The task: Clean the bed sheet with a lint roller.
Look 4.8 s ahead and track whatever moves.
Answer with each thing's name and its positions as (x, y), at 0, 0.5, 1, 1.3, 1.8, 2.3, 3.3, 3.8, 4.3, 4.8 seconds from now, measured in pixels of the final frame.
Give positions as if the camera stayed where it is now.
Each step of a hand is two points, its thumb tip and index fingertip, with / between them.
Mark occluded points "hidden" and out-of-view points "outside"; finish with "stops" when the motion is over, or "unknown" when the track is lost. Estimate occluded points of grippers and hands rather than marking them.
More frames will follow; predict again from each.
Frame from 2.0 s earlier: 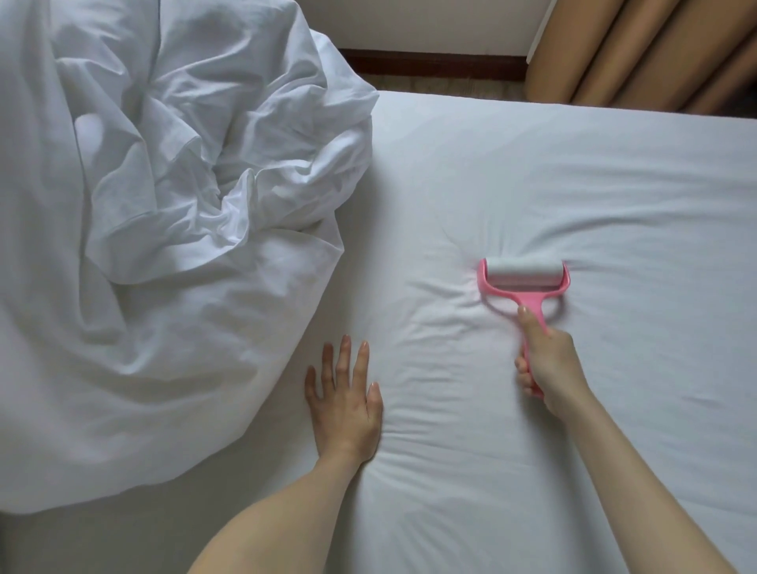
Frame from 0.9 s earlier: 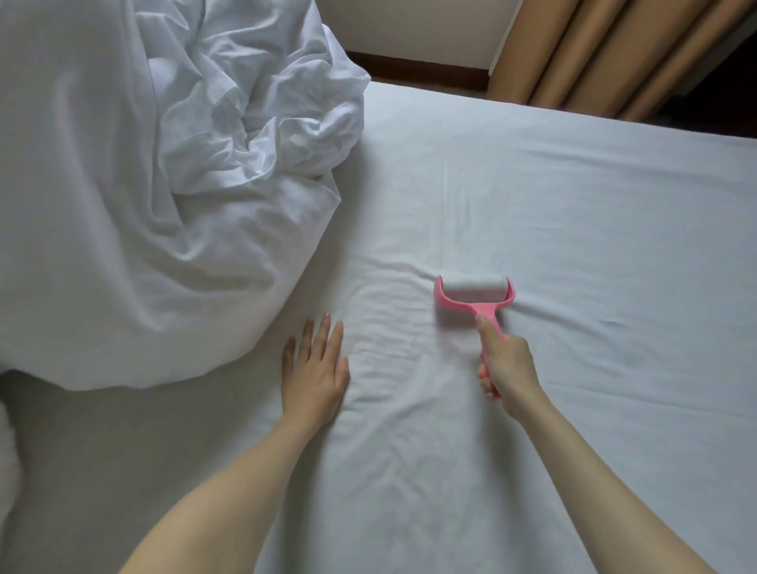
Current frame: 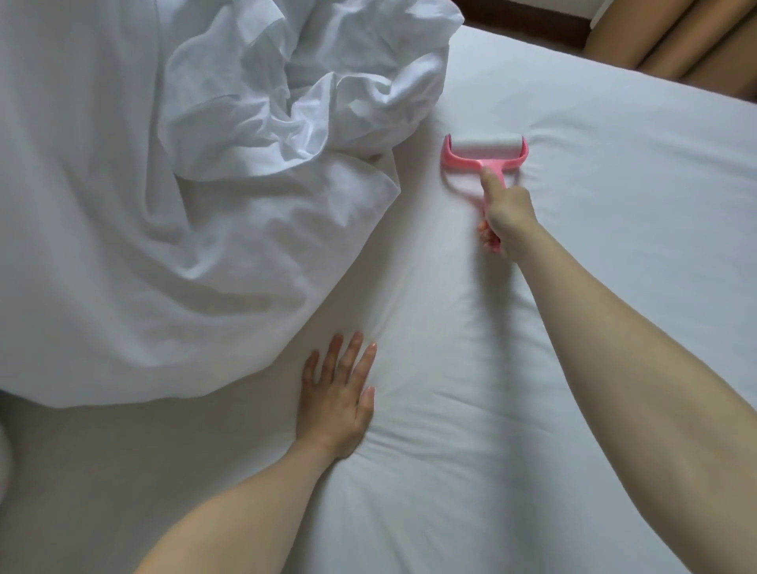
pink lint roller: (488, 163) (487, 469) (459, 320) (449, 315) outside (425, 463) outside outside outside outside
left hand: (365, 388)/(366, 345) (351, 426)/(344, 380) (334, 491)/(330, 437) (333, 490)/(330, 437) outside/(291, 555) outside/(290, 554) outside outside outside outside
right hand: (481, 166)/(485, 202) (476, 488)/(481, 548) (450, 324)/(454, 363) (436, 321)/(439, 352) outside (417, 465)/(432, 510) outside outside outside outside

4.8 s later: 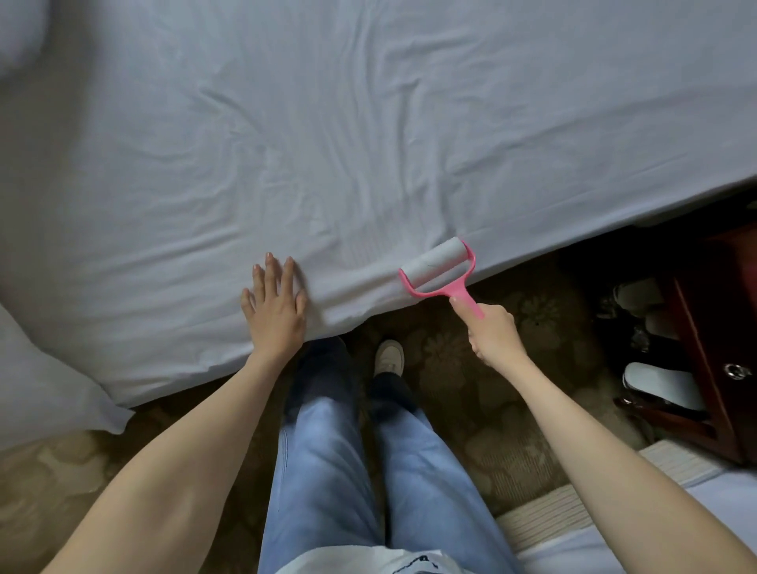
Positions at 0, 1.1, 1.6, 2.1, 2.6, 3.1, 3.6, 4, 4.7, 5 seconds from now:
pink lint roller: (448, 285) (456, 224) (409, 45) (425, 95) outside outside outside outside outside outside
left hand: (298, 291)/(285, 258) (310, 257)/(297, 225) (300, 157)/(286, 127) (308, 167)/(293, 138) (312, 157)/(290, 132) (315, 129)/(288, 103) (270, 23)/outside outside outside outside
right hand: (455, 294)/(466, 332) (456, 231)/(465, 264) (404, 53)/(419, 86) (418, 104)/(435, 138) outside/(406, 10) (420, 17)/(433, 29) outside outside outside outside

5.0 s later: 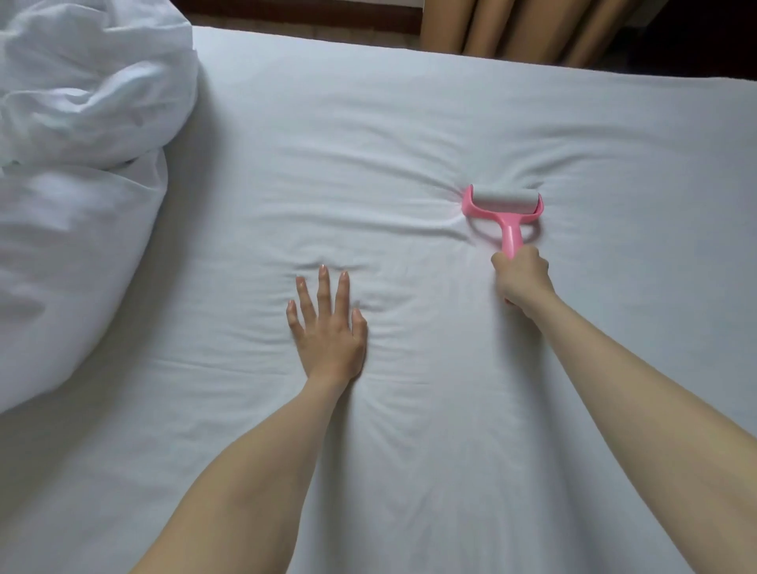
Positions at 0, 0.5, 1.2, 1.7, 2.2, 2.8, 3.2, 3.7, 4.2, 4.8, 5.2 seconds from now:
pink lint roller: (506, 217) (503, 120) (500, 186) (494, 151) (494, 224) (483, 117) (495, 255) (469, 133) (470, 230) (483, 386) (460, 284)
left hand: (352, 312)/(338, 275) (353, 296)/(344, 260) (353, 296)/(344, 262) (353, 295)/(344, 262) (352, 296)/(343, 262) (351, 296)/(342, 263) (352, 295)/(343, 263) (352, 296)/(343, 262) (354, 293)/(345, 262) (343, 468)/(335, 421) (341, 466)/(333, 419)
right hand: (502, 258)/(513, 263) (499, 158)/(509, 158) (496, 227)/(507, 229) (488, 193)/(499, 195) (488, 270)/(498, 274) (487, 156)/(496, 152) (493, 306)/(506, 308) (468, 174)/(482, 170) (470, 278)/(483, 277) (488, 446)/(505, 449) (469, 330)/(481, 317)

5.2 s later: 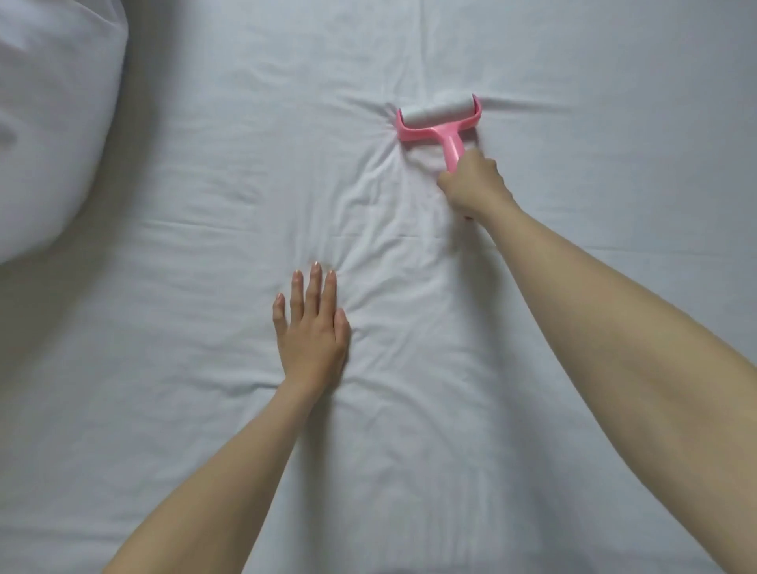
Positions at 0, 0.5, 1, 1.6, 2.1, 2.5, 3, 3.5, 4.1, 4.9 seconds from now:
pink lint roller: (444, 130) (492, 424) (479, 379) (505, 543) outside outside outside outside outside (608, 511)
left hand: (334, 312)/(325, 276) (357, 441)/(352, 396) (353, 514)/(356, 462) outside/(334, 534) outside outside outside outside outside (427, 486)/(425, 437)
right hand: (452, 176)/(465, 168) (501, 489)/(519, 492) (490, 437)/(506, 425) outside outside outside outside outside outside outside

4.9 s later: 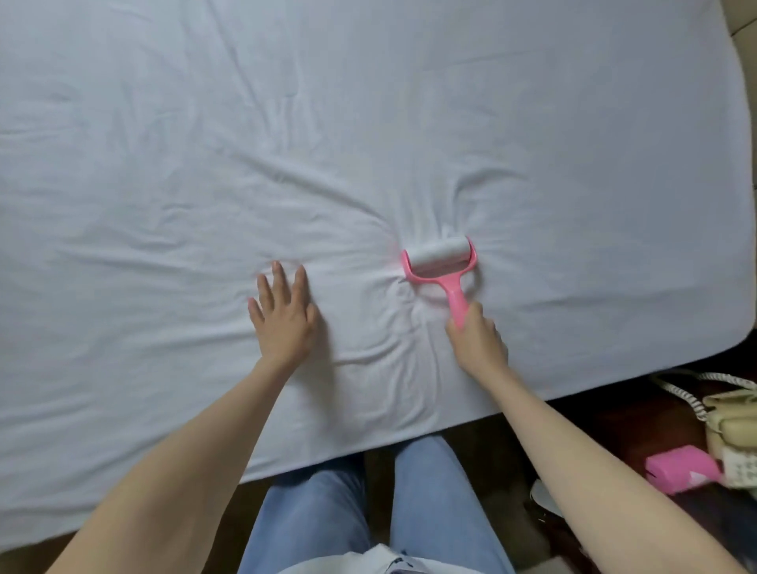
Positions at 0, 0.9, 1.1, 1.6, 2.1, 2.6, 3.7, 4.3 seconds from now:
pink lint roller: (445, 277) (442, 258) (432, 235) (400, 69) (393, 46) outside outside outside
left hand: (306, 305)/(296, 269) (317, 304)/(298, 267) (317, 301)/(294, 264) (292, 256)/(269, 222) (265, 145)/(243, 109) (265, 60)/(240, 29) (263, 67)/(240, 37) (263, 69)/(242, 43)
right hand: (455, 322)/(469, 323) (451, 302)/(464, 301) (440, 276)/(454, 277) (408, 111)/(415, 113) (402, 88)/(416, 90) outside outside outside

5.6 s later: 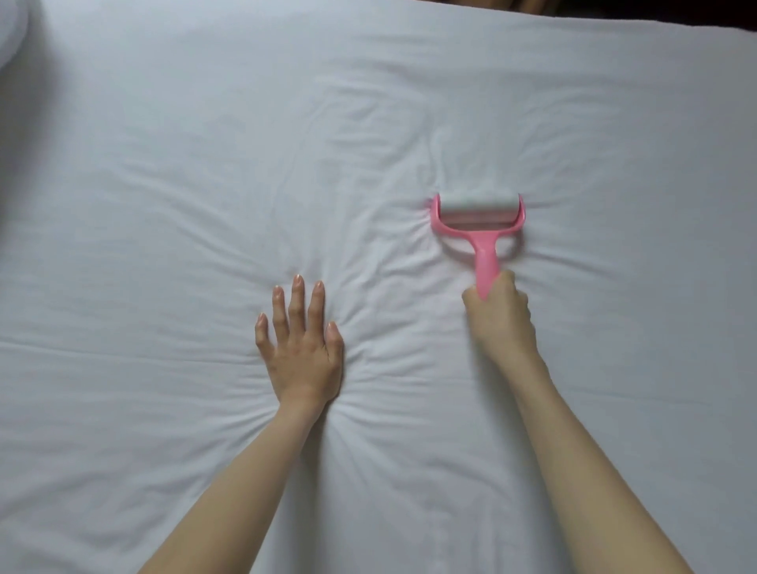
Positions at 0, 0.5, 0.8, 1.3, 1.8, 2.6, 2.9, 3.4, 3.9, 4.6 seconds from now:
pink lint roller: (481, 234) (479, 312) (491, 517) (464, 301) outside (456, 532) outside outside outside outside
left hand: (325, 325)/(312, 286) (333, 400)/(324, 354) (324, 569)/(317, 507) outside/(315, 519) outside/(312, 560) outside outside outside outside outside
right hand: (477, 291)/(490, 292) (476, 372)/(491, 367) outside (470, 358)/(482, 338) outside outside outside outside outside outside

